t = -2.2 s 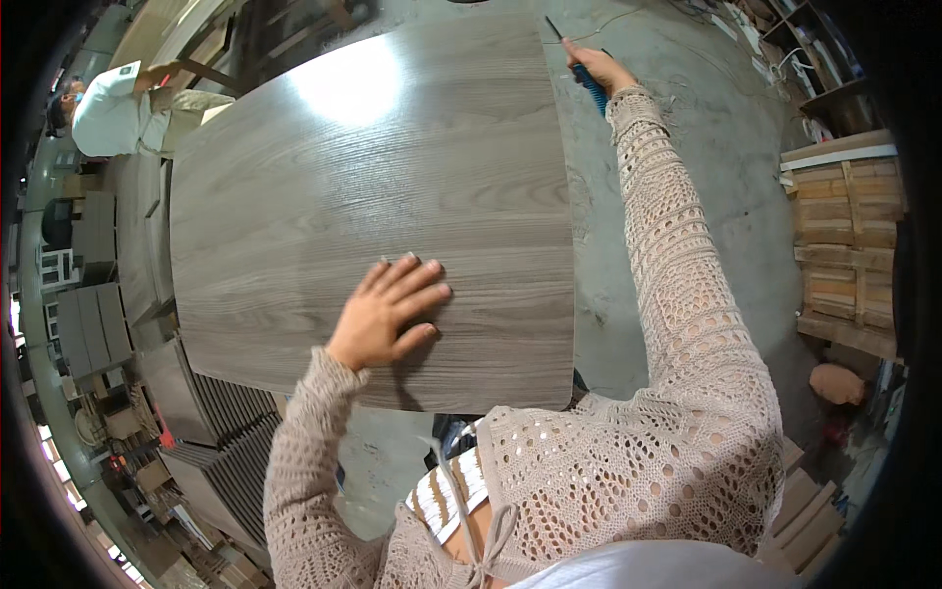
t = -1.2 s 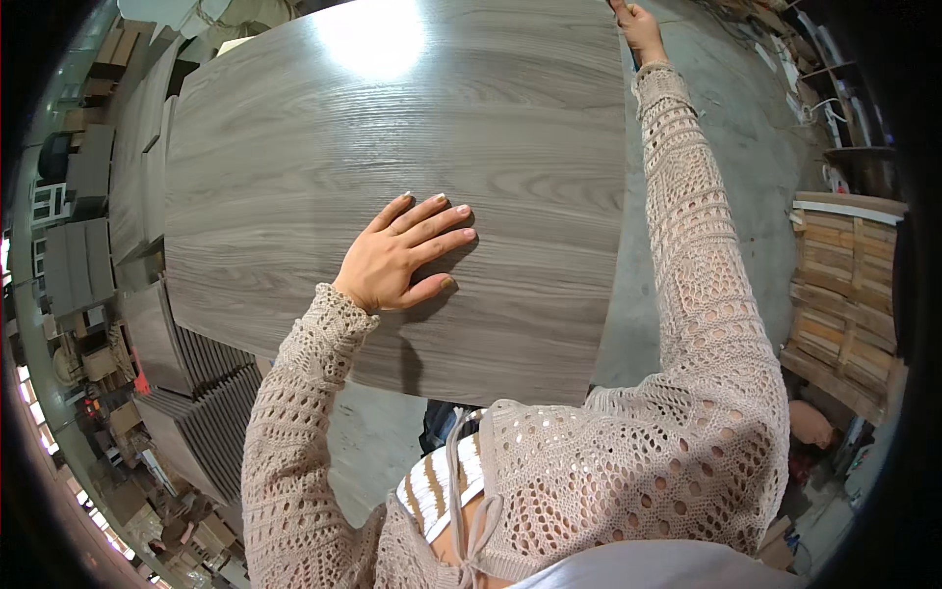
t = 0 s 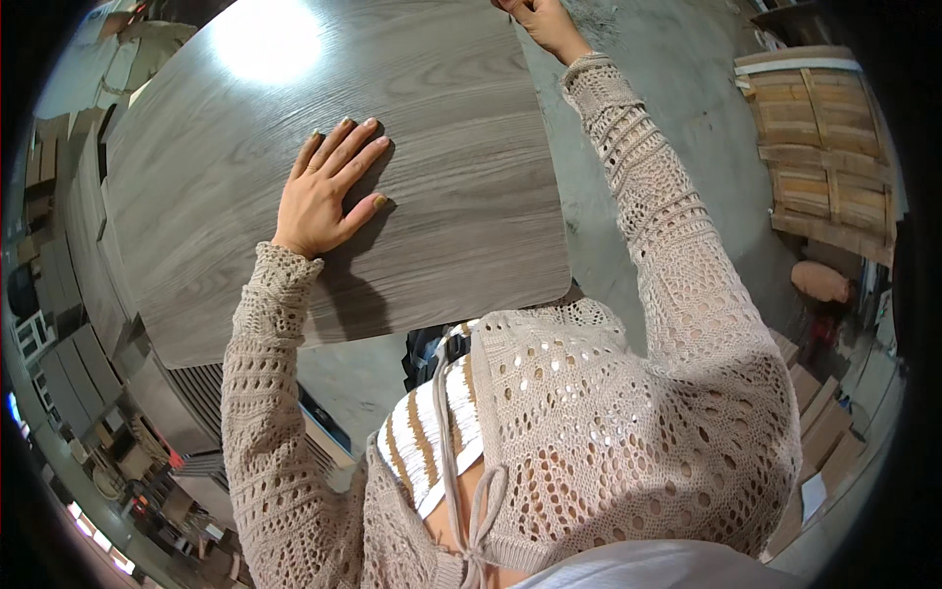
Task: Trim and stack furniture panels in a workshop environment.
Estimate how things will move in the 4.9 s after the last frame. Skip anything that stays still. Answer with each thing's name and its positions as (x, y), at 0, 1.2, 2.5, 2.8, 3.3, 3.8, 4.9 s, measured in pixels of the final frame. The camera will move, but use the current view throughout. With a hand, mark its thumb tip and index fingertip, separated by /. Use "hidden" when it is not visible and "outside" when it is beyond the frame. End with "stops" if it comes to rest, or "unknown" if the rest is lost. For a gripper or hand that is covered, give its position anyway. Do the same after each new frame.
grey wood-grain panel: (309, 125) (319, 137) (313, 130) (272, 146) (247, 155) (250, 149) (253, 191)
blue-handled trimming knife: hidden (594, 277) (528, 254) (542, 235) (565, 167) (604, 50) hidden
left hand: (381, 196)/(385, 139) (388, 183)/(391, 131) (398, 120)/(392, 82) (196, 168)/(184, 158) (169, 322)/(161, 329) (225, 385)/(217, 390) (300, 392)/(314, 389)
right hand: (498, 1)/(514, 18) (590, 270)/(590, 280) (517, 225)/(528, 239) (539, 201)/(542, 216) (533, 116)/(543, 135) outside/(568, 7) outside

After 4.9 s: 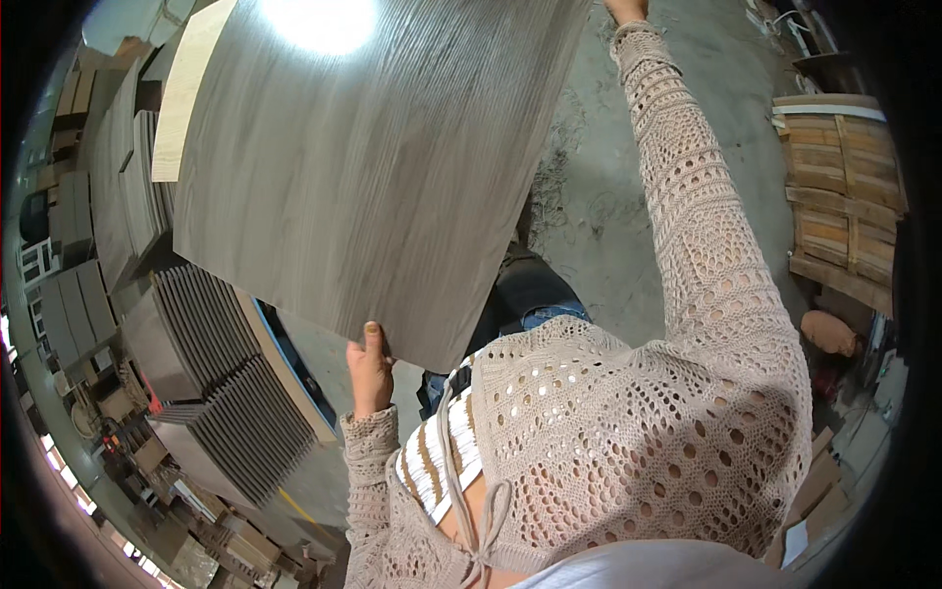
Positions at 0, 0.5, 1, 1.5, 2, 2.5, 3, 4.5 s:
grey wood-grain panel: (361, 103) (387, 76) (419, 73) (435, 64) (463, 16) (435, 7) (384, 35) (331, 54)
blue-handled trimming knife: hidden (605, 77) (611, 168) (603, 259) (603, 216) (617, 214) (645, 131) (621, 133)
left hand: (367, 325)/(378, 327) (409, 313)/(414, 334) (459, 261)/(473, 281) (487, 224)/(489, 251) (221, 103)/(208, 108) (226, 147)/(230, 164) (277, 255)/(274, 264) (246, 301)/(265, 307)
right hand: outside (574, 45)/(587, 74) (568, 147)/(587, 165) (536, 260)/(570, 260) (628, 204)/(601, 217) (645, 194)/(621, 213) (659, 80)/(648, 107) (579, 89)/(594, 114)

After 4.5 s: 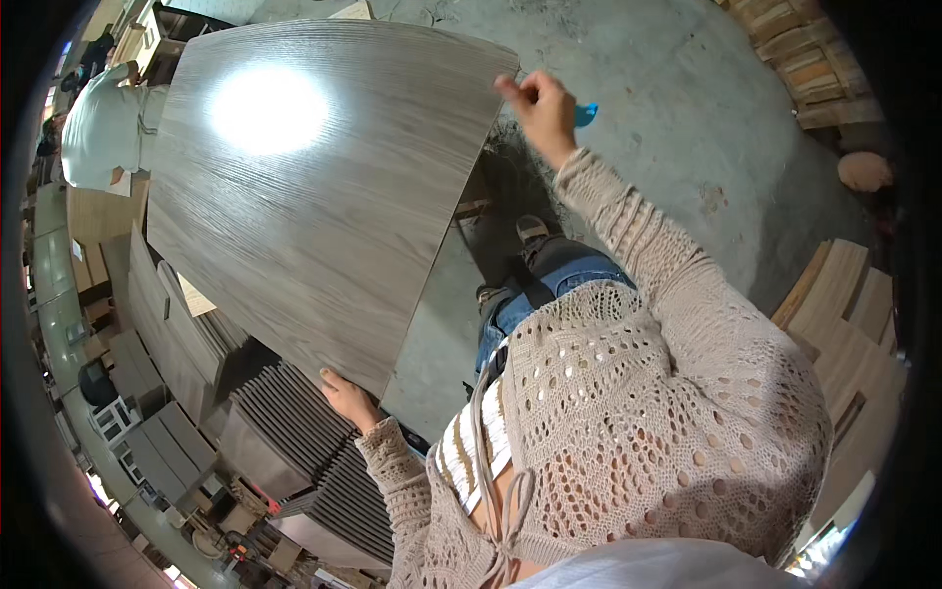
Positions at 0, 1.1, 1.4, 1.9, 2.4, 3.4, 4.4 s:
grey wood-grain panel: (309, 155) (320, 146) (336, 135) (374, 136) (383, 115) (312, 156) (312, 167)
blue-handled trimming knife: (548, 103) (509, 22) (531, 68) (583, 150) (593, 166) (604, 189) (524, 16)
left hand: (323, 370)/(341, 372) (446, 296)/(463, 314) (461, 262)/(475, 276) (495, 208)/(509, 215) (527, 210)/(539, 221) (527, 194)/(512, 155) (480, 285)/(449, 263)
right hand: (492, 90)/(521, 101) (453, 13)/(485, 25) (478, 66)/(507, 73) (533, 149)/(564, 152) (610, 194)/(615, 214) (597, 162)/(594, 174) (503, 0)/(508, 5)

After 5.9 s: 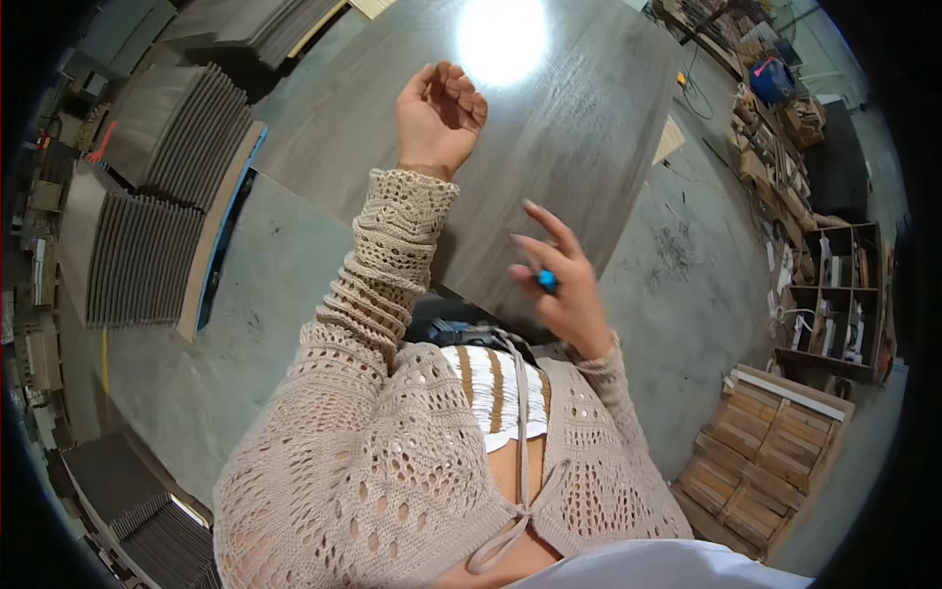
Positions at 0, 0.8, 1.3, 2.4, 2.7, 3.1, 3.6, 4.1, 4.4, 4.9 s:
grey wood-grain panel: (493, 110) (493, 110) (493, 104) (463, 58) (438, 59) (424, 55) (423, 57) (423, 35) (415, 24) (372, 21)
blue-handled trimming knife: (542, 277) (490, 313) (599, 252) (405, 241) (427, 194) (554, 151) (672, 118) (673, 105) (663, 103) (606, 63)
left hand: (428, 71)/(441, 70) (448, 80)/(464, 82) (416, 236)/(413, 217) (306, 118)/(302, 96) (306, 107)/(288, 107) (284, 85)/(280, 87) (249, 70)/(254, 84) (259, 44)/(262, 58) (261, 28)/(263, 42) (254, 14)/(255, 26)
right hand: (524, 276)/(523, 248) (503, 320)/(481, 292) (591, 259)/(600, 221) (396, 244)/(401, 206) (404, 201)/(403, 184) (527, 136)/(538, 137) (666, 107)/(676, 115) (666, 96)/(672, 111) (657, 92)/(665, 109) (606, 51)/(621, 69)

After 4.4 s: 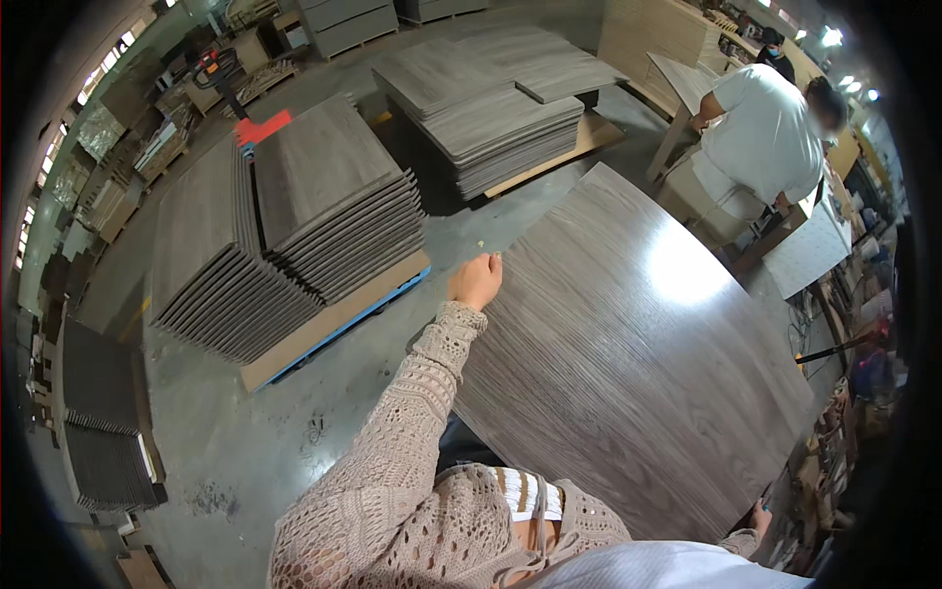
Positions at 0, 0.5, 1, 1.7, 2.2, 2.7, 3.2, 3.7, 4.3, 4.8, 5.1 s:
grey wood-grain panel: (640, 353) (604, 315) (610, 291) (571, 211) (518, 154) (498, 121) (518, 110) (519, 101) (501, 108) (496, 114) (488, 109)
blue-handled trimming knife: (758, 505) (745, 481) (744, 477) (723, 355) (657, 251) (623, 183) (639, 153) (646, 139) (598, 129) (585, 133) (571, 127)
left hand: (494, 256)/(487, 269) (488, 194)/(481, 208) (499, 169)/(495, 180) (483, 117)/(473, 124) (446, 86)/(435, 90) (431, 66)/(420, 70) (441, 62)/(428, 68) (417, 58)/(418, 68) (437, 93)/(441, 106) (461, 128)/(470, 135) (448, 121)/(454, 129)
right hand: (761, 494)/(755, 509) (752, 475)/(750, 491) (740, 469)/(736, 489) (730, 361)/(733, 372) (654, 248)/(657, 259) (620, 180)/(628, 190) (632, 149)/(642, 158) (631, 134)/(642, 141) (584, 124)/(594, 138) (575, 124)/(583, 140) (560, 120)/(567, 134)

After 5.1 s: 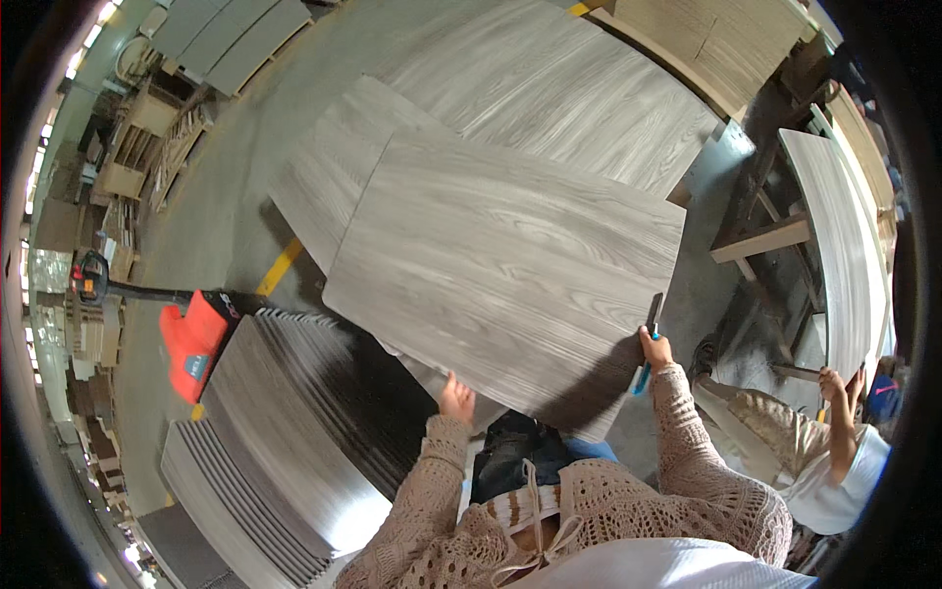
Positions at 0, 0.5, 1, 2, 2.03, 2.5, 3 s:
grey wood-grain panel: (500, 272) (406, 238) (394, 221) (373, 221) stops
blue-handled trimming knife: (649, 342) (511, 353) (476, 310) (553, 335) (572, 339) (599, 272) (471, 449)
left hand: (446, 375)/(458, 370) (449, 409)/(435, 403) (408, 372)/(396, 366) unknown
right hand: (634, 328)/(640, 343) (512, 330)/(504, 343) (467, 293)/(465, 306) (531, 340)/(541, 345) (552, 346)/(562, 348) (592, 286)/(599, 283) (482, 452)/(481, 439)

